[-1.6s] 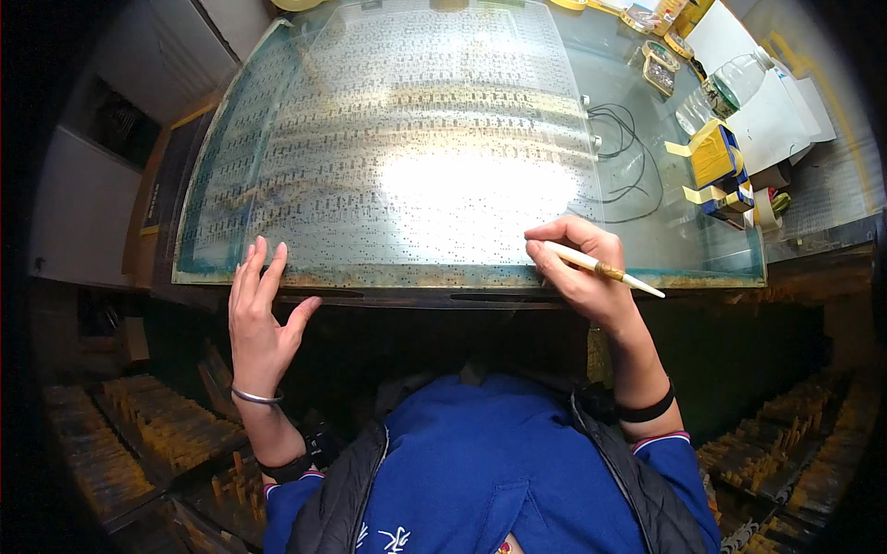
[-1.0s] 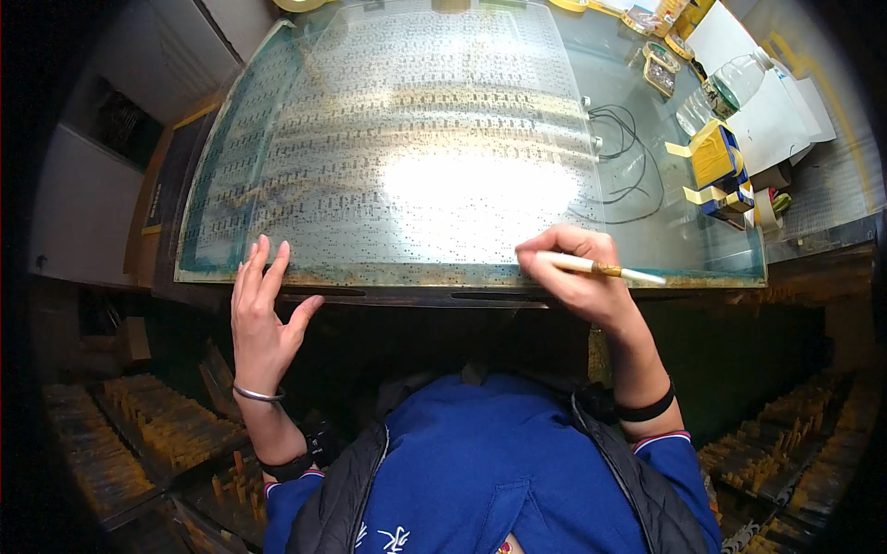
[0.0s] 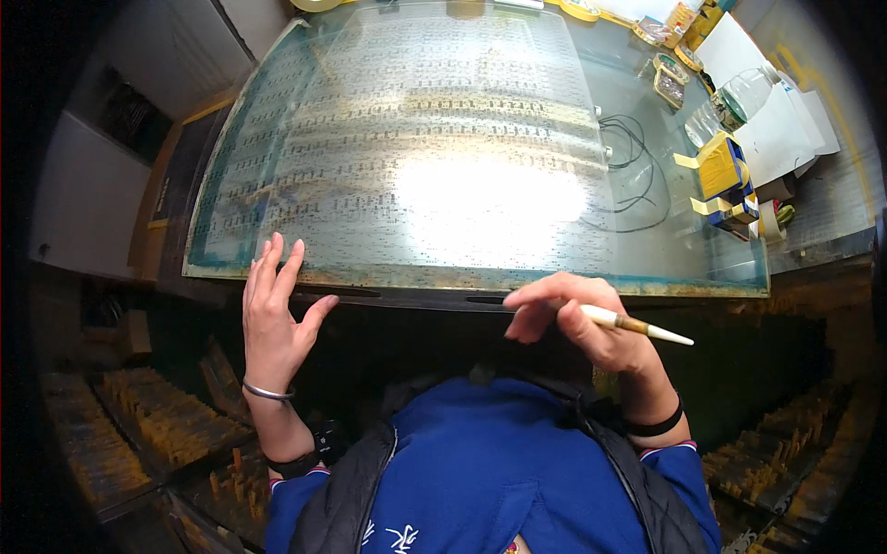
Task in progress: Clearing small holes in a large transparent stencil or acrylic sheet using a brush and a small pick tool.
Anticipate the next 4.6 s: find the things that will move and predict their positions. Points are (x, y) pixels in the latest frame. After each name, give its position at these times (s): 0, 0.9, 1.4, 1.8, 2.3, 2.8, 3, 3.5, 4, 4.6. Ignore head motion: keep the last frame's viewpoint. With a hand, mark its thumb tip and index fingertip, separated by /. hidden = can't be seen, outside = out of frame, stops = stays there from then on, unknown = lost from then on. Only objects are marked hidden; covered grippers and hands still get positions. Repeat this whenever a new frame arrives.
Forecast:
white pick tool with tan tape band: (621, 321) (590, 252) (586, 253) (604, 243) (595, 251) (602, 248) (572, 240) (569, 253) (577, 243) (517, 381)
large transparent perforated sheet: (432, 134) (438, 158) stops
right hand: (562, 312)/(514, 301) (531, 236)/(527, 230) (530, 237)/(524, 230) (550, 218)/(544, 216) (538, 234)/(534, 230) (535, 241)/(530, 238) (509, 228)/(508, 222) (508, 249)/(506, 243) (516, 231)/(510, 231) (466, 384)/(447, 361)

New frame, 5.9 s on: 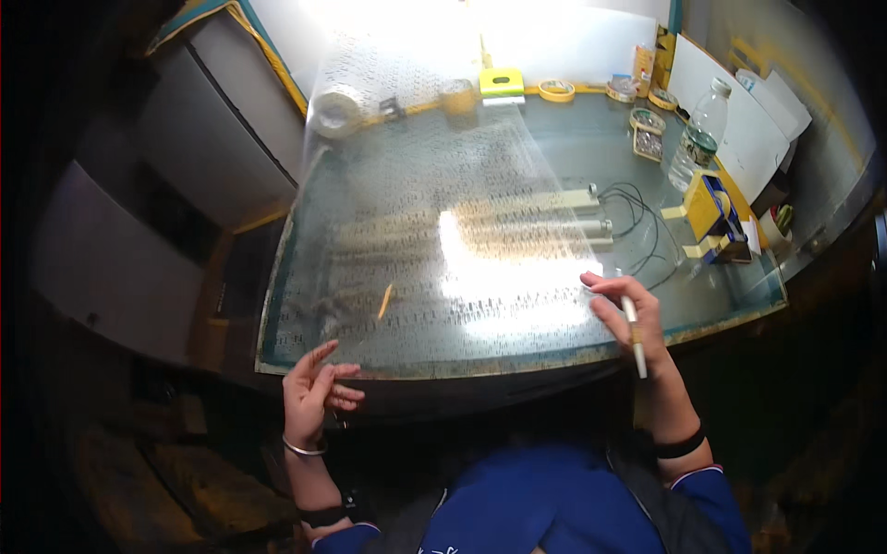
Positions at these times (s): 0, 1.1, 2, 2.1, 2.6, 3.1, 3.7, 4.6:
white pick tool with tan tape band: (633, 328) (606, 318) (612, 304) (614, 305) (616, 309) (618, 308) (644, 312) (597, 340)
large transparent perforated sheet: (416, 208) (462, 261) (460, 260) (461, 261) (458, 254) (456, 249) stops
left hand: (330, 365)/(334, 342) (506, 390)/(527, 392) (468, 402)/(466, 368) (467, 394)/(469, 363) (479, 385)/(477, 344) unknown
right hand: (594, 302)/(594, 290) (575, 300)/(576, 262) (574, 285)/(574, 255) (575, 284)/(578, 252) (576, 291)/(585, 250) (578, 289)/(588, 251) (634, 272)/(615, 246) (546, 341)/(547, 339)

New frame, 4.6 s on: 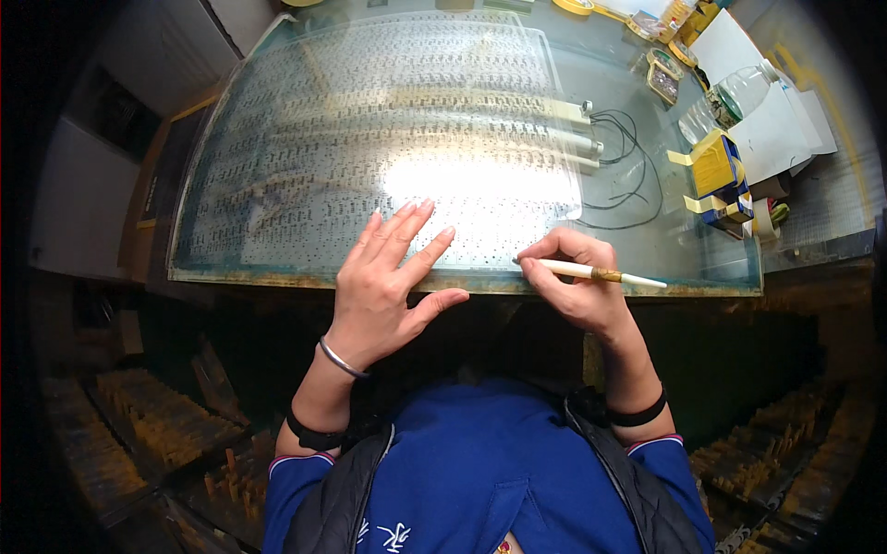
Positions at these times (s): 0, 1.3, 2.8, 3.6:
white pick tool with tan tape band: (590, 273) (578, 308) (641, 254) (628, 261)
right hand: (528, 261)/(528, 257) (512, 328)/(512, 323) (584, 237)/(587, 240) (568, 252)/(568, 250)

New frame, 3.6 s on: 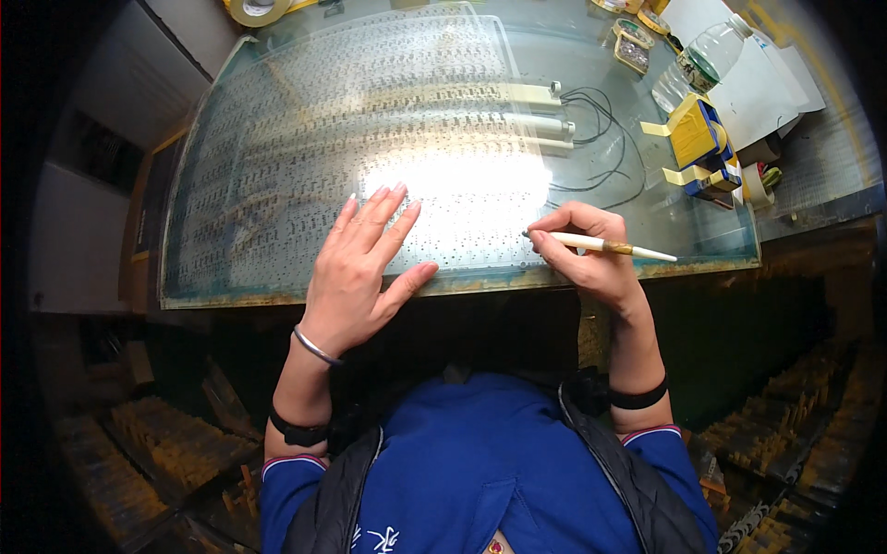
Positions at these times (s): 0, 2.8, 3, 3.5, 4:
white pick tool with tan tape band: (601, 245) (589, 251) (601, 252) (549, 252) (550, 268)
right hand: (535, 242)/(536, 240) (526, 244)/(524, 240) (531, 258)/(529, 253) (490, 238)/(484, 225) (490, 280)/(480, 273)

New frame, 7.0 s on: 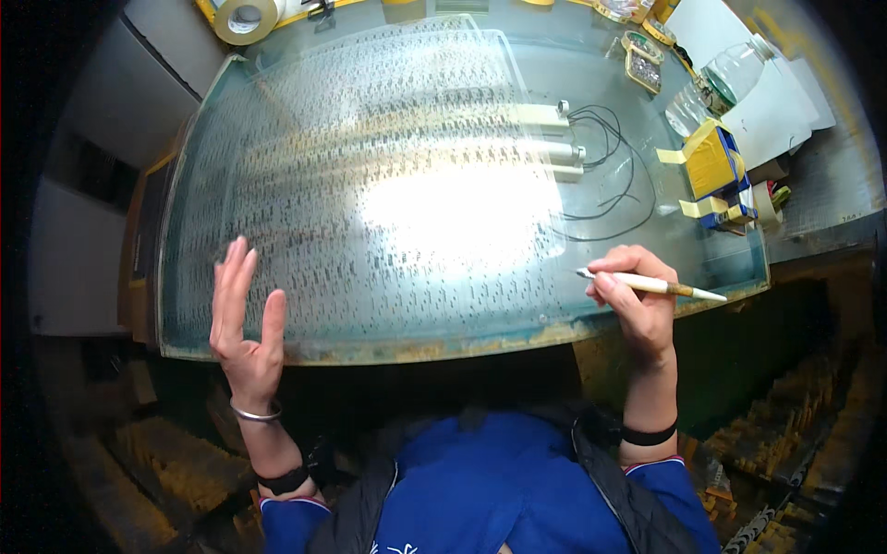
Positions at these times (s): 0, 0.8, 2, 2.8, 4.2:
white pick tool with tan tape band: (654, 284) (615, 263) (608, 276) (648, 270) (626, 287)
large transparent perforated sheet: (388, 162) (388, 162) (389, 184) (392, 178) (396, 192)
left hand: (273, 292)/(254, 251) (301, 309)/(271, 260) (295, 324)/(268, 273) (337, 383)/(307, 307) (298, 408)/(291, 410)
right hand: (599, 277)/(593, 271) (552, 249)/(548, 238) (539, 267)/(536, 262) (605, 232)/(590, 226) (572, 253)/(586, 251)

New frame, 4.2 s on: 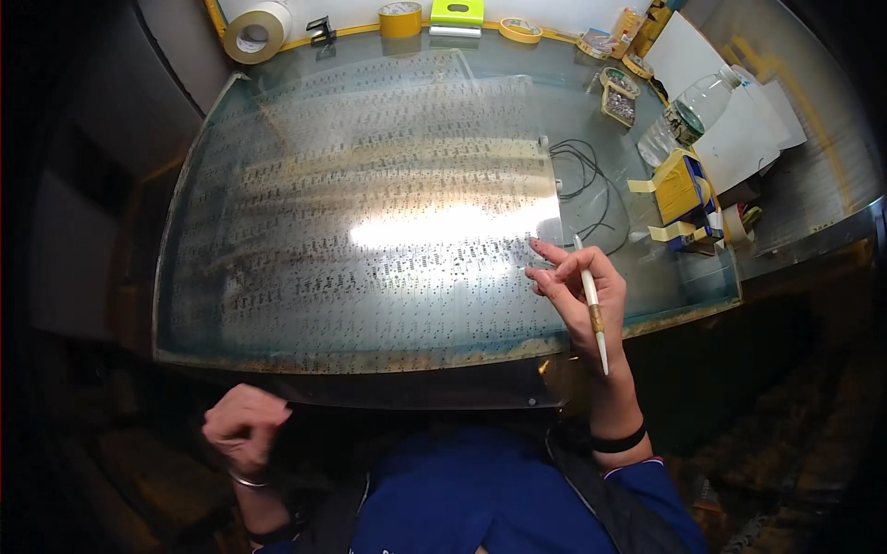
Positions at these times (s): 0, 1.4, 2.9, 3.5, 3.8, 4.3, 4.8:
white pick tool with tan tape band: (593, 303) (609, 318) (585, 309) (564, 308) (604, 302) (576, 304) (580, 302)
large transparent perforated sheet: (381, 219) (379, 165) (355, 210) (383, 225) (388, 230) stops
left hand: (288, 416)/(280, 418) (160, 371)/(153, 344) (165, 361)/(160, 336) (191, 346)/(157, 326) (355, 352)/(345, 301) (361, 347)/(358, 307) unknown
right hand: (542, 274)/(555, 272) (549, 287)/(574, 291) (526, 285)/(542, 280) (515, 281)/(532, 256) (593, 263)/(547, 247) (514, 293)/(516, 293) (510, 295)/(514, 299)

